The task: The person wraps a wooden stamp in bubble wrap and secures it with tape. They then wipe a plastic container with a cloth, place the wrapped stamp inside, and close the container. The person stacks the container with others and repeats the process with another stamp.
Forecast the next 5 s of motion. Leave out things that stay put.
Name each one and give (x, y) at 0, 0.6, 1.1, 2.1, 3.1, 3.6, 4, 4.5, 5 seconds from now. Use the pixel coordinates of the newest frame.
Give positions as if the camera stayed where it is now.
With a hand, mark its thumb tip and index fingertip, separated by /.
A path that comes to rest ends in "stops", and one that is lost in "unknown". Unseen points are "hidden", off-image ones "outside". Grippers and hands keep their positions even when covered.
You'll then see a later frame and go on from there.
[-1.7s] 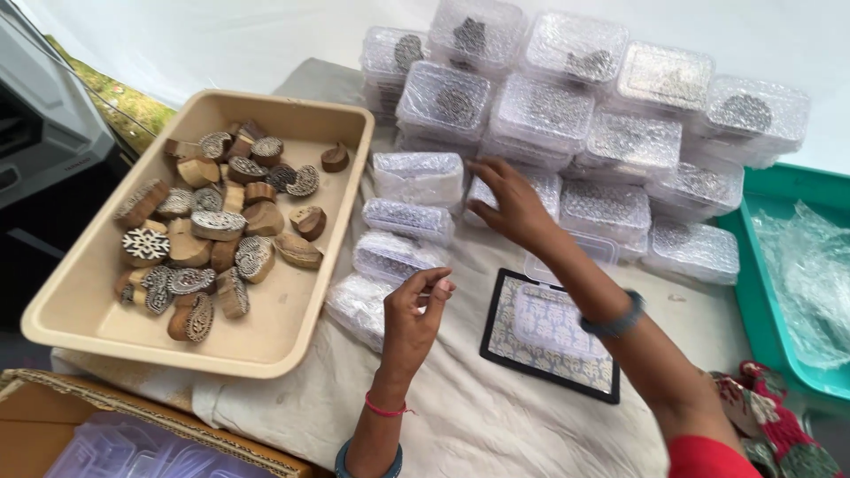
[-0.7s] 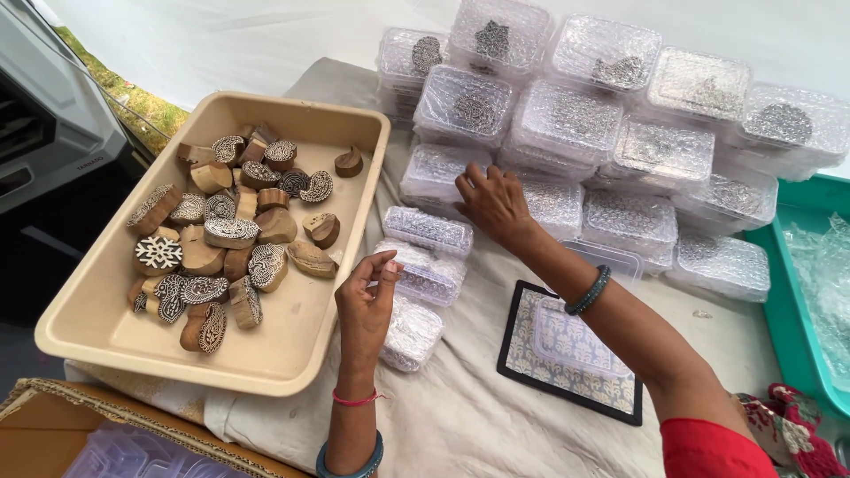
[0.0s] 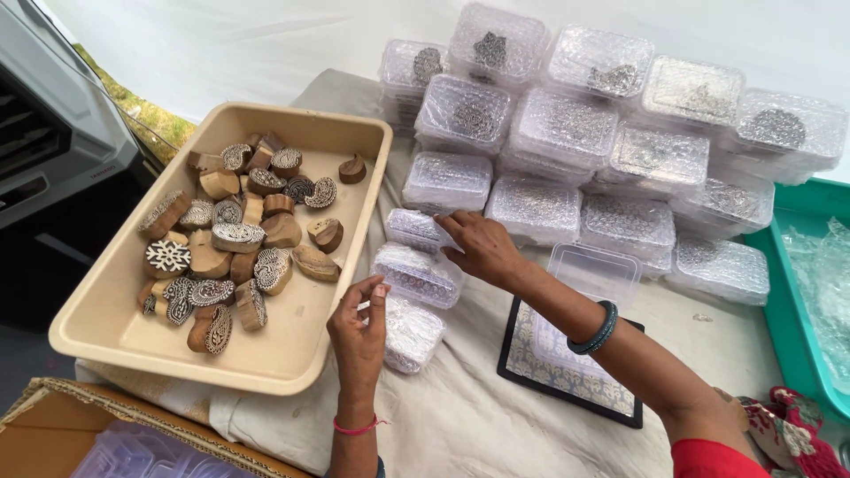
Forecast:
bubble-wrapped plastic box: (421, 231) (454, 183) (456, 153) (472, 159) stops
bubble-wrapped plastic box: (418, 275) (418, 275) (418, 275) (418, 275) (447, 258) (446, 218) (487, 112) (454, 98) (486, 94)
left hand: (380, 288)/(383, 278) (411, 204)/(393, 190) (418, 168)/(410, 163) (414, 234)/(410, 198) (419, 279)/(425, 243) (412, 245)/(402, 210) (450, 154)/(440, 115) (431, 110)/(428, 111) (472, 103)/(461, 114)
right hand: (442, 252)/(440, 217) (487, 168)/(479, 163) (467, 182)/(477, 145) (468, 200)/(467, 165) (470, 190)/(476, 165) (477, 190)/(481, 163) (479, 189)/(482, 163) (480, 191)/(483, 165) (485, 193)/(486, 166)

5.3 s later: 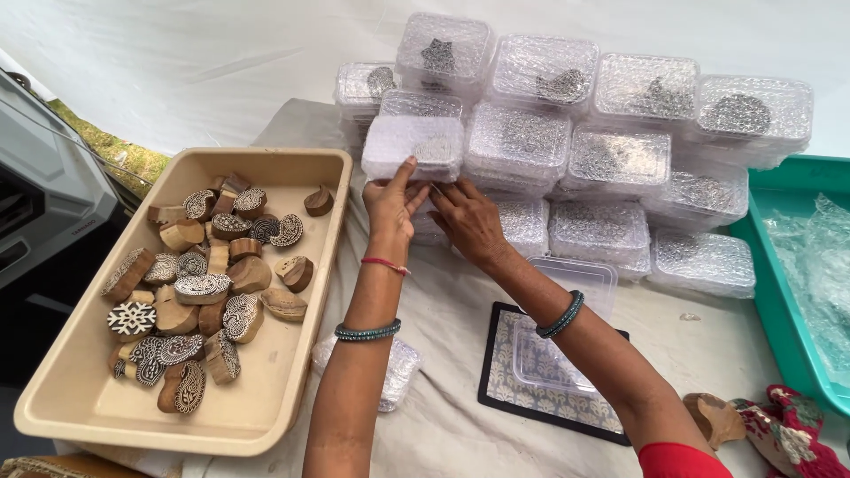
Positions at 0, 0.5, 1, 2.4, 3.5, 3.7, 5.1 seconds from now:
bubble-wrapped plastic box: (413, 147) (405, 164) (404, 168) (396, 167) stops
bubble-wrapped plastic box: (393, 372) (393, 372) (393, 372) (390, 113) (412, 105) (410, 108) (405, 106)
red and green knitted cloth: (789, 432) (789, 432) (789, 432) (789, 432) (789, 432) (789, 432) outside
left hand: (412, 158)/(405, 166) (407, 169)/(401, 174) (387, 198)/(392, 212) (407, 201)/(352, 166) (426, 203)/(381, 168) (418, 208)/(374, 174) (514, 301)/(508, 308)
right hand: (432, 215)/(432, 188) (443, 214)/(445, 199) (435, 200)/(425, 171) (413, 163)/(425, 109) (435, 131)/(431, 98) (444, 143)/(442, 102) (704, 430)/(723, 395)

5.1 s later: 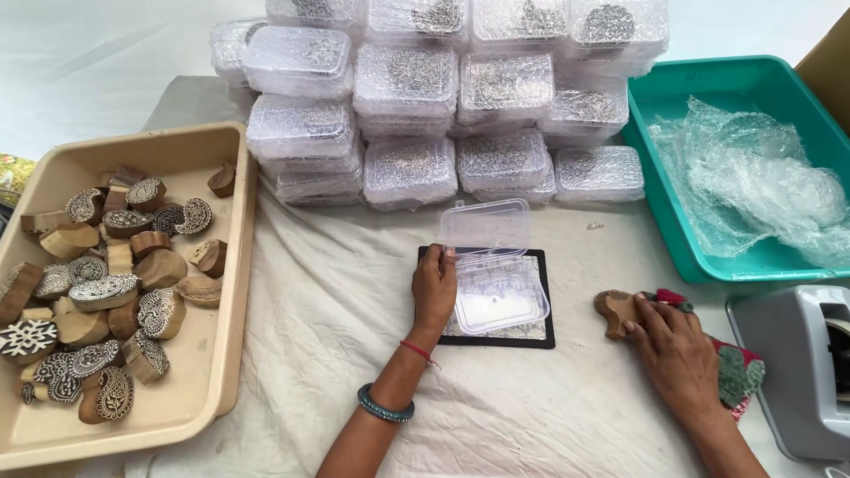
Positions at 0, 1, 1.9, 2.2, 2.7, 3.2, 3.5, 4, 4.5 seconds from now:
clear hinged plastic container: (499, 292) (468, 290) (485, 291) (477, 297) (477, 293) (481, 300) stops
red and green knitted cloth: (724, 365) (514, 313) (545, 321) (509, 383) (713, 321) (678, 333) stops
tree-shaped wooden stamp: (615, 311) (615, 311) (615, 311) (615, 311) (615, 311) (602, 316) (513, 296) (458, 293) (451, 289)
left hand: (451, 251)/(448, 259) (426, 260)/(439, 264) (463, 264)/(462, 266) (431, 243)/(442, 252) (448, 251)/(425, 227) (476, 325)/(441, 271) (474, 329)/(432, 267) stops
right hand: (629, 330)/(642, 297) (456, 318)/(450, 302) (503, 334)/(490, 308) (548, 391)/(524, 381) (634, 323)/(632, 288) (595, 324)/(602, 285) (520, 306)/(508, 272) (472, 304)/(467, 282) (473, 303)/(465, 282)

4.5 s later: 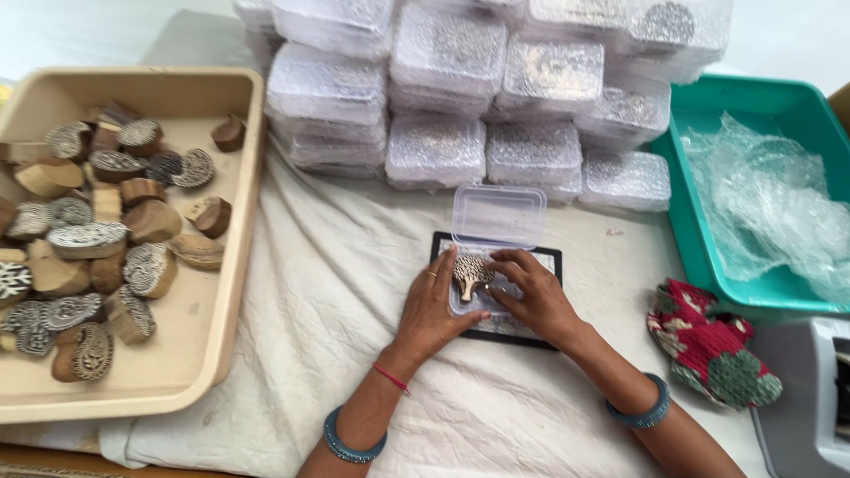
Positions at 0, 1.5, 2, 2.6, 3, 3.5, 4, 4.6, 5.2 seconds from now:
leaf-shaped wooden stamp: (207, 215) (207, 215) (207, 215) (193, 181) (182, 182) (180, 183) (267, 160) (433, 203) (579, 304)
left hand: (487, 318)/(450, 245) (59, 298)/(58, 290) (217, 226)/(199, 202) (188, 183)/(190, 166) (137, 176)/(174, 167) (140, 168)/(180, 164) (229, 136)/(273, 131) (405, 174)/(452, 179) (557, 268)/(596, 282)
right hand: (492, 290)/(486, 267) (571, 260)/(569, 256) (573, 260)/(572, 257) (573, 263)/(572, 260) (564, 267)/(563, 262) (557, 267)/(555, 263) (554, 266)/(552, 259) (616, 287)/(618, 272) (698, 336)/(711, 319)

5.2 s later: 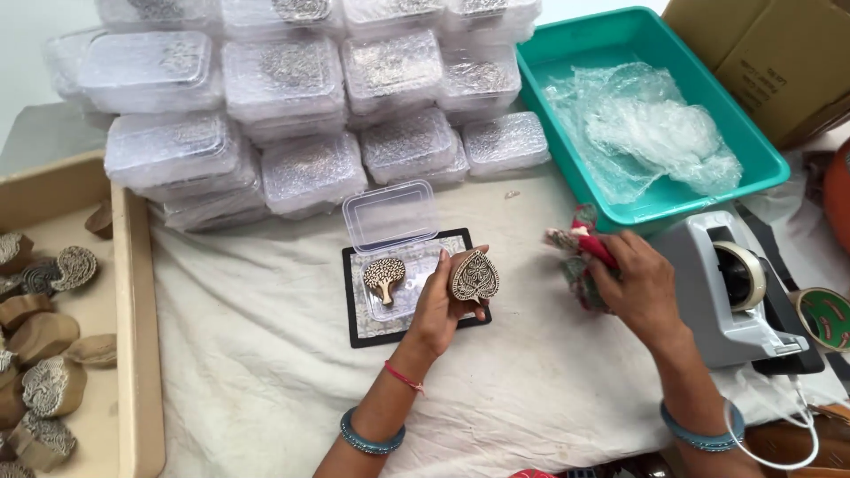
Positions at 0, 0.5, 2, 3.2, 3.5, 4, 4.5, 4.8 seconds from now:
red and green knitted cloth: (586, 259) (495, 247) (486, 253) (497, 286) (549, 263) (561, 252) stops
leaf-shaped wooden stamp: (474, 276) (476, 278) (461, 261) (454, 269) (451, 271) (423, 261) (407, 278) (408, 277)
left hand: (441, 251)/(484, 250) (442, 256)/(484, 262) (454, 270)/(442, 250) (447, 271)/(442, 254) (442, 276)/(437, 254) (373, 277)/(353, 249) (397, 326)/(356, 269) (394, 324)/(353, 268)
right hand: (588, 266)/(593, 246) (500, 259)/(500, 240) (487, 276)/(499, 239) (482, 292)/(495, 271) (523, 254)/(544, 210) (427, 285)/(419, 236) (421, 297)/(414, 267) (424, 290)/(421, 264)

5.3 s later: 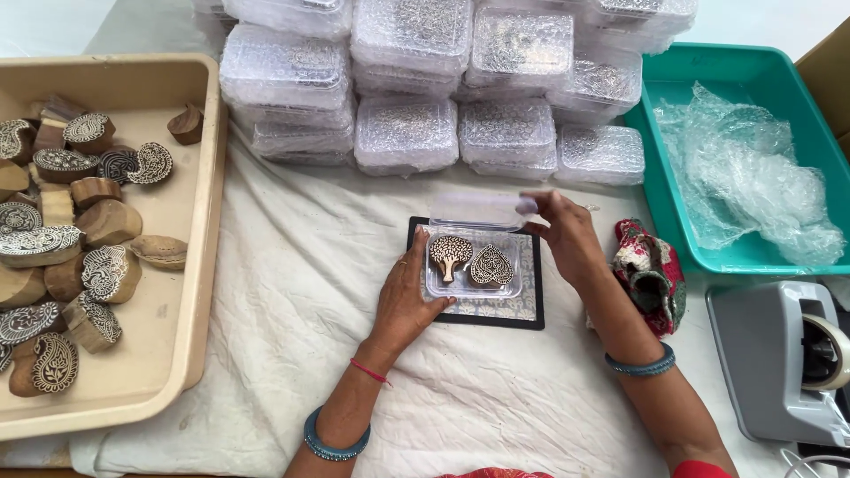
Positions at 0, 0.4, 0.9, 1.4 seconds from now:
clear hinged plastic container: (474, 264) (477, 263) (481, 265) (493, 267)
tree-shaped wooden stamp: (449, 255) (458, 248) (458, 256) (465, 260)
leaf-shaped wooden stamp: (490, 267) (493, 264) (498, 267) (508, 267)
left hand: (453, 302)/(417, 227) (455, 307)/(435, 228) (461, 303)/(445, 262) (470, 309)/(457, 228)
right hand: (552, 199)/(530, 193) (516, 293)/(512, 274) (514, 300)/(517, 243) (516, 307)/(524, 240)

